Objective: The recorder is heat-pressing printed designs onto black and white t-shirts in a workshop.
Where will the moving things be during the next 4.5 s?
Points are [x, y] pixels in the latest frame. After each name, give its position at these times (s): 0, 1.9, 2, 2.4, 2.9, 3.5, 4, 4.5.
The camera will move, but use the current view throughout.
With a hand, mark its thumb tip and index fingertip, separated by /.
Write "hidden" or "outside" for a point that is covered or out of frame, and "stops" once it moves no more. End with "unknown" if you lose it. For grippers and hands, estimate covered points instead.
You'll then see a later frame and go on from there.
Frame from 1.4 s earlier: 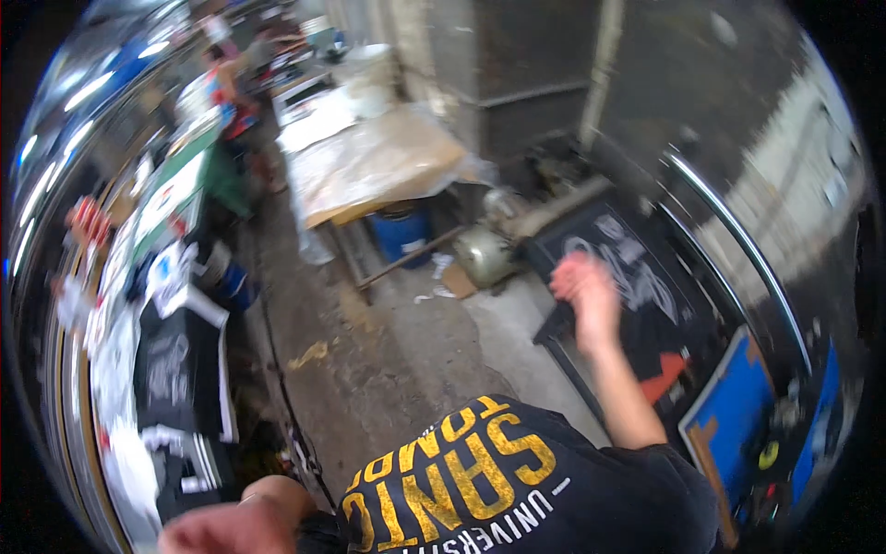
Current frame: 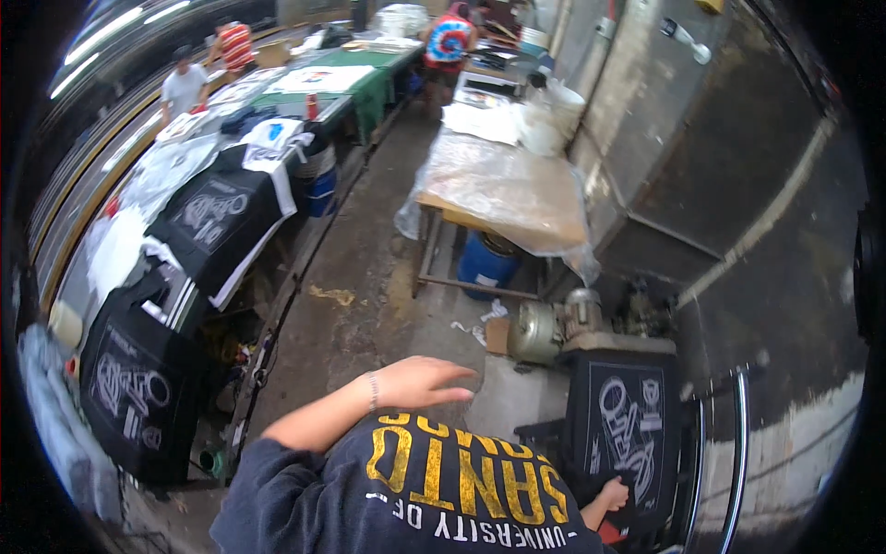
black printed t-shirt: [623, 429] [217, 516] [214, 512] [166, 445] [131, 403] [79, 380] [130, 388] [135, 392]
left hand: [467, 396]/[469, 374] [212, 521]/[207, 514] [218, 520]/[212, 512] [196, 472]/[187, 469] [123, 485]/[122, 482] unknown
right hand: [619, 477]/[621, 489] [188, 513]/[184, 508] [182, 509]/[176, 505] [113, 440]/[106, 438] [115, 296]/[114, 277] [99, 247]/[99, 232] [112, 304]/[114, 300] [119, 299]/[122, 293]

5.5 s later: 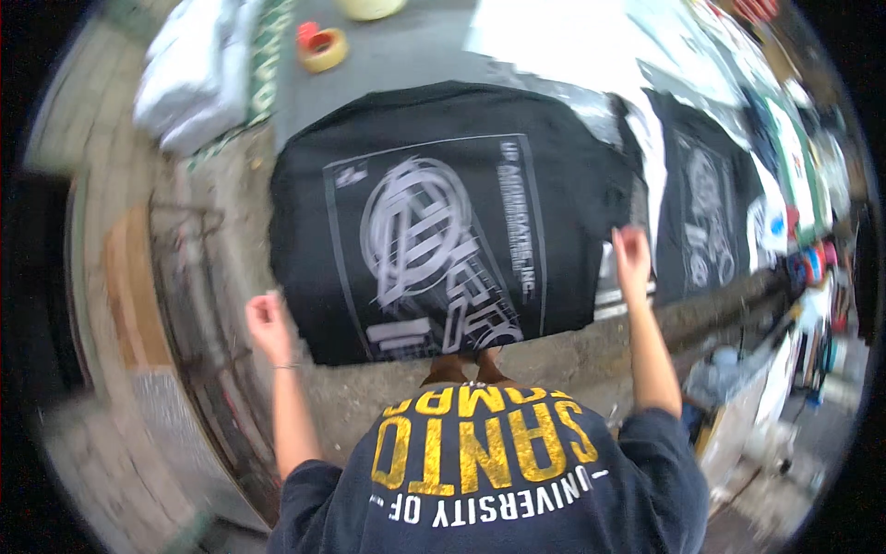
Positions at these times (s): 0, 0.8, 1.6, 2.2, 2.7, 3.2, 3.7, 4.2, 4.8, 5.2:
black printed t-shirt: [436, 229] [447, 229] [442, 231] [447, 220] [527, 256] [527, 256] [527, 256] hidden hidden hidden
black printed t-shirt: [703, 201] [703, 201] [703, 201] [703, 201] [710, 210] [721, 229] [737, 357] [662, 491] outside outside
left hand: [276, 291]/[274, 294] [314, 318]/[315, 324] [273, 240]/[277, 245] [275, 244]/[274, 245] [314, 214]/[297, 208] [695, 271]/[686, 283] [729, 410]/[730, 406] [723, 442]/[721, 449] outside outside
right hand: [618, 238]/[623, 239] [590, 283]/[590, 285] [623, 188]/[650, 193] [614, 199]/[616, 202] [663, 278]/[668, 279] [711, 337]/[705, 333] [730, 421]/[753, 414] outside outside outside

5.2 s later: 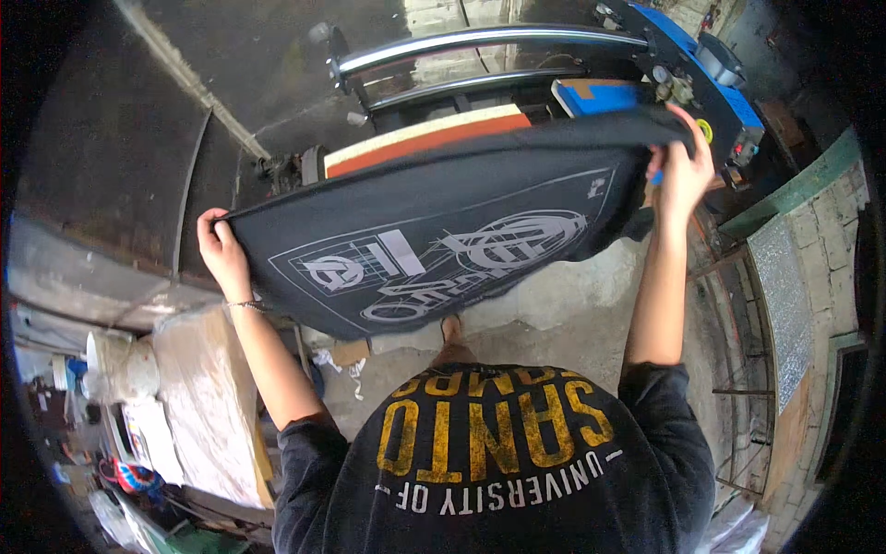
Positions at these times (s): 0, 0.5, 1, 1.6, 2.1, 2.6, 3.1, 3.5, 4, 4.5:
black printed t-shirt: [443, 229] [426, 226] [430, 233] [437, 221] [427, 216] stops
blue sliding heat press head: [685, 97] [685, 97] [685, 97] [685, 97] [685, 97] [677, 121] [643, 124] [598, 116] [567, 124] [527, 123]
left hand: [220, 217]/[224, 208] [317, 181]/[314, 181] [318, 214]/[312, 208] [327, 313]/[330, 330] [346, 367]/[347, 366] [400, 387]/[395, 384] [430, 328]/[430, 328] [378, 292]/[371, 282] [341, 322]/[335, 310] [322, 295]/[315, 282]
right hand: [665, 130]/[665, 101] [515, 114]/[530, 106] [504, 133]/[509, 122] [584, 266]/[580, 275] [704, 217]/[717, 208] [730, 197]/[737, 191] [697, 207]/[703, 203] [663, 233]/[671, 228] [648, 270]/[656, 237] [604, 273]/[606, 245]

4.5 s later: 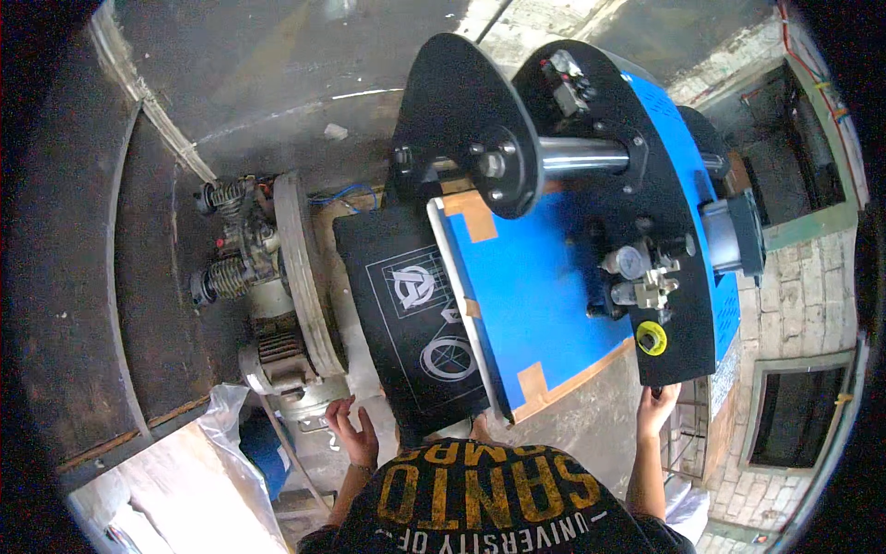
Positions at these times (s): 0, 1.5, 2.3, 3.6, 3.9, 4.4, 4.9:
black printed t-shirt: [651, 325] [651, 325] [651, 325] [773, 362] [741, 445] [684, 523] [649, 548]
blue sliding heat press head: [623, 256] [545, 273] [534, 276] [534, 276] [534, 276] [534, 276] hidden
left hand: [361, 413]/[352, 400] [542, 427]/[540, 427] [594, 349]/[594, 346] [766, 369]/[758, 363] [740, 446]/[733, 450] [711, 525]/[704, 529] outside
right hand: [651, 387]/[658, 370] [615, 426]/[617, 419] [671, 305]/[666, 306] [755, 270]/[760, 257] [721, 440]/[729, 453] [640, 534]/[634, 542] [591, 551]/outside

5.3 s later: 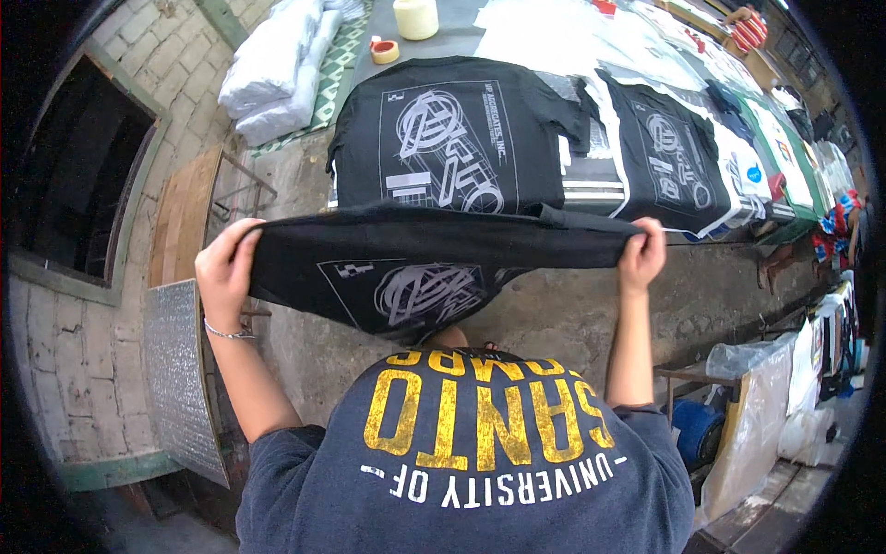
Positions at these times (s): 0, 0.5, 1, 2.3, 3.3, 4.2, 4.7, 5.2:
black printed t-shirt: [429, 270] [448, 200] [427, 126] [458, 172] [448, 166] [447, 149] stops
black printed t-shirt: [667, 152] [667, 152] [667, 152] [667, 152] [667, 152] [664, 160] [666, 158] [628, 342]
left hand: [254, 234]/[255, 223] [214, 195]/[210, 197] [253, 113]/[235, 111] [329, 140]/[327, 143] [330, 209]/[331, 216] [430, 190]/[425, 184] [623, 127]/[639, 144] [653, 254]/[651, 264]
right hand: [636, 230]/[636, 222] [670, 158]/[683, 158] [641, 70]/[661, 67] [591, 125]/[595, 125] [572, 196]/[578, 201] [626, 204]/[632, 206] [700, 201]/[698, 201] [636, 422]/[665, 439]

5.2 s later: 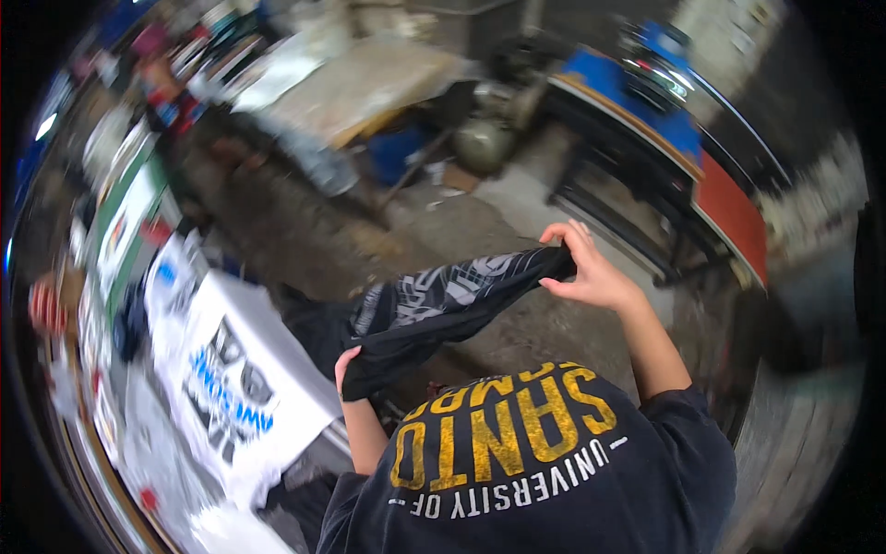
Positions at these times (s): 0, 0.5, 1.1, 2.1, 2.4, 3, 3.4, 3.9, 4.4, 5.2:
black printed t-shirt: [436, 307] [739, 297] [802, 230] [751, 214] [730, 221] [722, 210] [719, 204] [713, 211] [710, 216] [719, 222]
left hand: [344, 352]/[352, 343] [631, 219]/[633, 220] [753, 108]/[751, 113] [699, 178]/[693, 185] [680, 197]/[673, 202] [690, 199]/[682, 201] [690, 199]/[686, 198] [684, 200]/[681, 202] [685, 199]/[681, 200] [702, 168]/[697, 153]
right hand: [557, 283]/[553, 244] [771, 358]/[776, 349] [831, 304]/[835, 291] [776, 291]/[775, 282] [755, 308]/[753, 299] [743, 202]/[740, 197] [697, 153]/[690, 151] [699, 152]/[693, 158] [707, 155]/[703, 157] [749, 273]/[756, 269]

